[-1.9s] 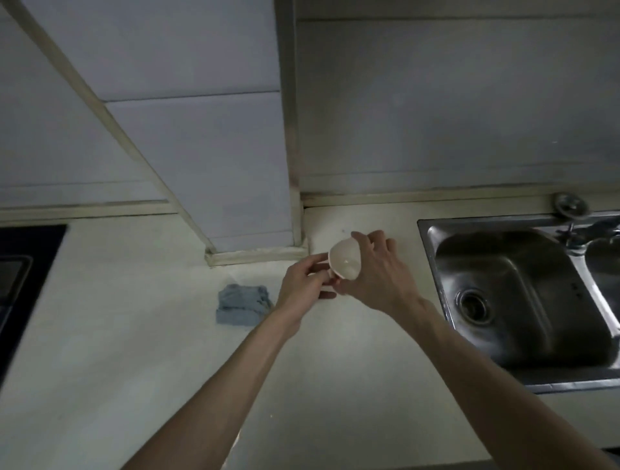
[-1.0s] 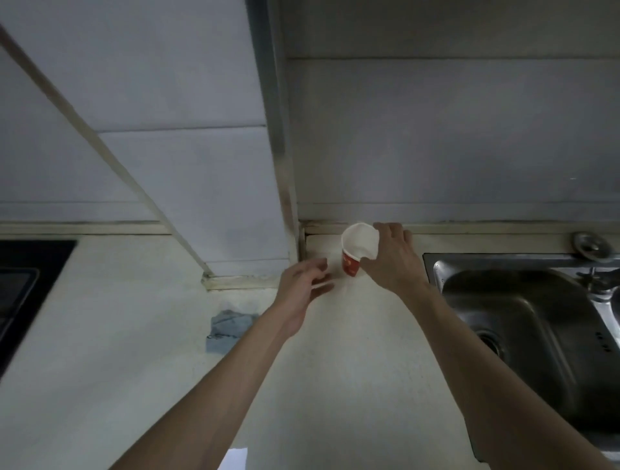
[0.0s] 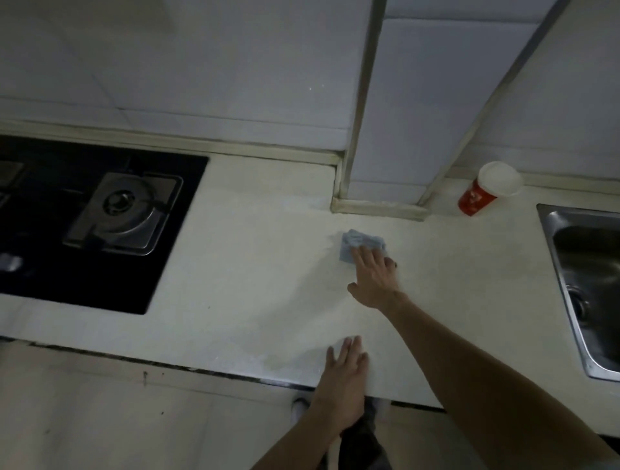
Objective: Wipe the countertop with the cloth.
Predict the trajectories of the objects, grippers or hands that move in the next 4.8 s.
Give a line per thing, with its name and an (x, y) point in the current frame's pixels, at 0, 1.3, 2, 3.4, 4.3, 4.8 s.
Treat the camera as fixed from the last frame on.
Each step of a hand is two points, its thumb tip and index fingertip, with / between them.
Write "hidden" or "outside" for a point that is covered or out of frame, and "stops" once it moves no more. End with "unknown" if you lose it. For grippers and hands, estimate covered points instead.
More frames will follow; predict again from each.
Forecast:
blue-grey cloth: (361, 247) (480, 384) (564, 343) (512, 197) (490, 293) (449, 228)
left hand: (357, 386)/(360, 347) (445, 412)/(457, 371) (518, 343)/(516, 310) (486, 328)/(496, 292) (446, 326)/(444, 307) (446, 336)/(441, 302)
right hand: (348, 286)/(353, 247) (464, 439)/(470, 402) (555, 371)/(561, 343) (499, 222)/(504, 196) (480, 330)/(480, 294) (437, 259)/(441, 226)

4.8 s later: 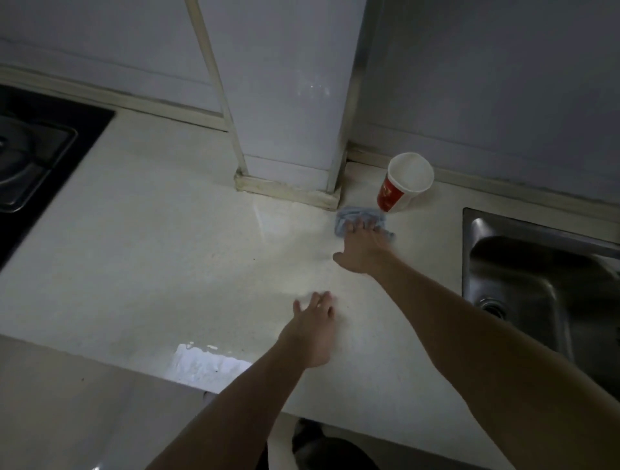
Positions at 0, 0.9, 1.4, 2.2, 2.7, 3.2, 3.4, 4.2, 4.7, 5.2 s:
blue-grey cloth: (360, 222) (365, 172) (358, 214) (283, 387) (293, 315) (318, 217) (308, 215) (275, 271) (213, 355) (184, 355)
left hand: (321, 338)/(329, 302) (317, 338)/(331, 297) (313, 337)/(330, 299) (205, 461)/(222, 411) (221, 395)/(242, 356) (219, 333)/(237, 301) (226, 335)/(238, 305) (174, 376)/(199, 349) (136, 401)/(158, 370) (133, 395)/(152, 369)
right hand: (334, 254)/(350, 219) (342, 198)/(355, 183) (341, 257)/(347, 216) (251, 441)/(273, 381) (256, 356)/(283, 308) (290, 246)/(310, 210) (268, 234)/(299, 206) (272, 313)/(264, 279) (182, 401)/(205, 349) (148, 398)/(176, 346)

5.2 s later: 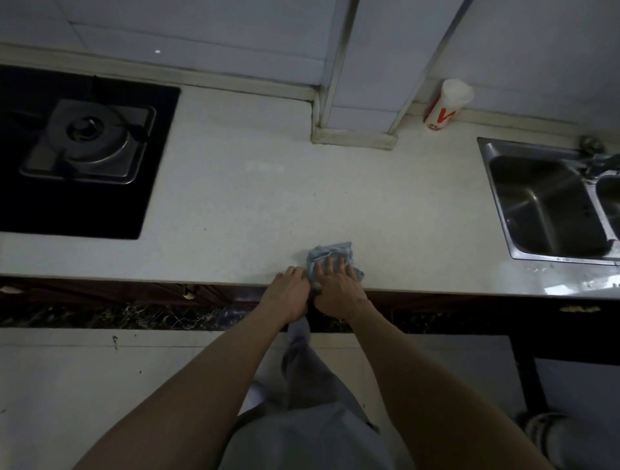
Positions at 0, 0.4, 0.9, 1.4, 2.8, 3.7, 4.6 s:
blue-grey cloth: (331, 261) (326, 203) (328, 144) (315, 162) (275, 233) (293, 120) (294, 104)
left hand: (302, 296)/(304, 280) (287, 245)/(292, 224) (279, 209)/(284, 191) (262, 223)/(267, 206) (233, 254)/(246, 235) (265, 173)/(265, 162) (254, 177)/(258, 164)
right hand: (315, 296)/(318, 259) (318, 231)/(316, 202) (320, 166)/(319, 142) (306, 190)/(307, 165) (255, 265)/(265, 228) (280, 146)/(287, 119) (279, 122)/(288, 105)

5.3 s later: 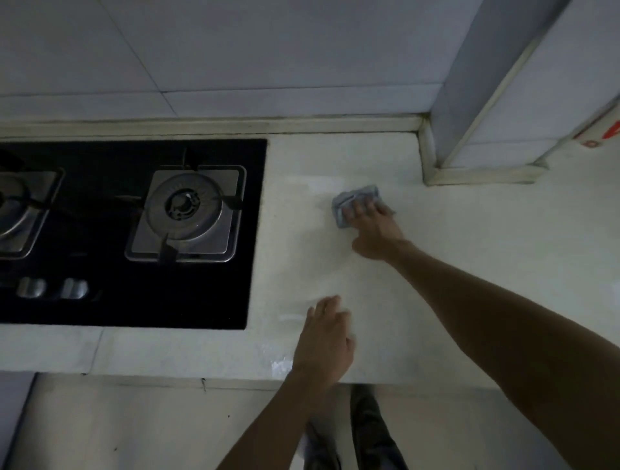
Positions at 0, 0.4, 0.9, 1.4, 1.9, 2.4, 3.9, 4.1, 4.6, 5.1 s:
blue-grey cloth: (357, 204) (373, 337) (348, 368) (326, 293) (328, 194) (328, 136) (276, 239) (272, 289) (256, 370) (350, 359)
left hand: (345, 331)/(347, 316) (330, 372)/(335, 345) (310, 374)/(308, 349) (292, 355)/(298, 344) (305, 262)/(303, 233) (303, 249)/(301, 229) (241, 374)/(251, 364) (210, 403)/(222, 388) (224, 407)/(217, 366) (237, 402)/(232, 362)
right hand: (356, 239)/(347, 205) (363, 386)/(359, 335) (321, 426)/(330, 356) (302, 334)/(311, 284) (313, 231)/(315, 189) (316, 168)/(319, 139) (270, 285)/(263, 246) (265, 341)/(257, 293) (246, 438)/(252, 381) (322, 403)/(341, 366)

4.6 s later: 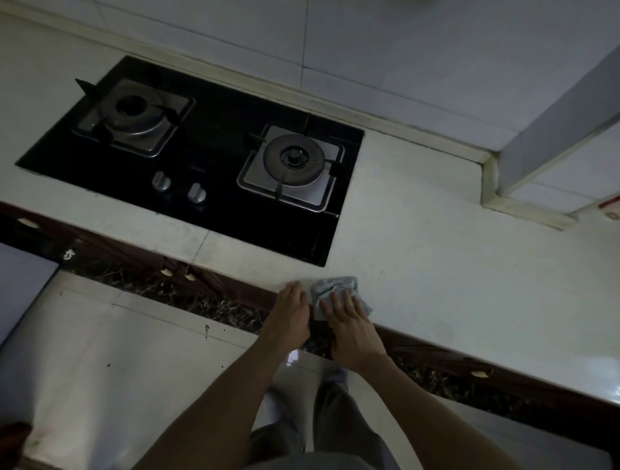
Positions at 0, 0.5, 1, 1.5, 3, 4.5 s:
blue-grey cloth: (336, 294) (406, 309) (366, 245) (450, 252) (551, 325) outside
left hand: (304, 314)/(302, 284) (312, 315)/(311, 286) (324, 315)/(328, 297) (368, 325)/(380, 289) (405, 343)/(414, 305) (527, 342)/(511, 326)
right hand: (324, 337)/(325, 304) (381, 332)/(392, 316) (354, 273)/(354, 257) (440, 279)/(440, 258) (530, 343)/(545, 326) outside

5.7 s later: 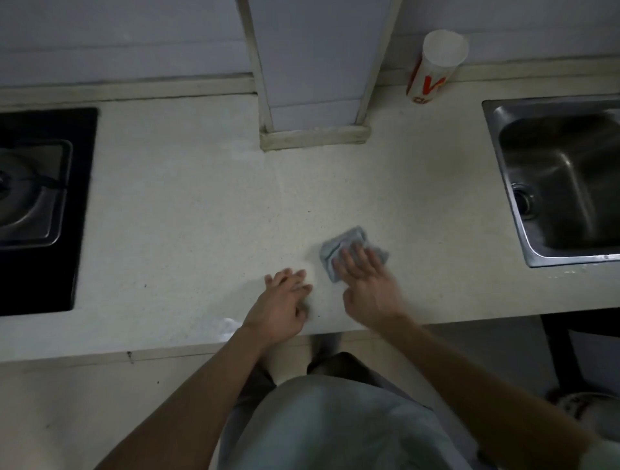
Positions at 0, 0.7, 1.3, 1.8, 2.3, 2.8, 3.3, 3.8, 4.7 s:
blue-grey cloth: (350, 252) (453, 199) (432, 216) (161, 257) (289, 276) (294, 244) (183, 172) (421, 197) (367, 261)
left hand: (304, 306)/(311, 282) (302, 303)/(308, 288) (299, 313)/(307, 281) (175, 394)/(174, 373) (210, 371)/(216, 333) (247, 330)/(255, 290) (255, 324)/(256, 288) (250, 319)/(261, 294) (260, 327)/(259, 297)
right hand: (351, 289)/(339, 258) (443, 224)/(446, 198) (400, 215)/(431, 213) (159, 302)/(164, 275) (301, 301)/(292, 286) (269, 270)/(289, 249) (188, 197)/(191, 187) (410, 232)/(420, 209) (388, 283)/(364, 271)

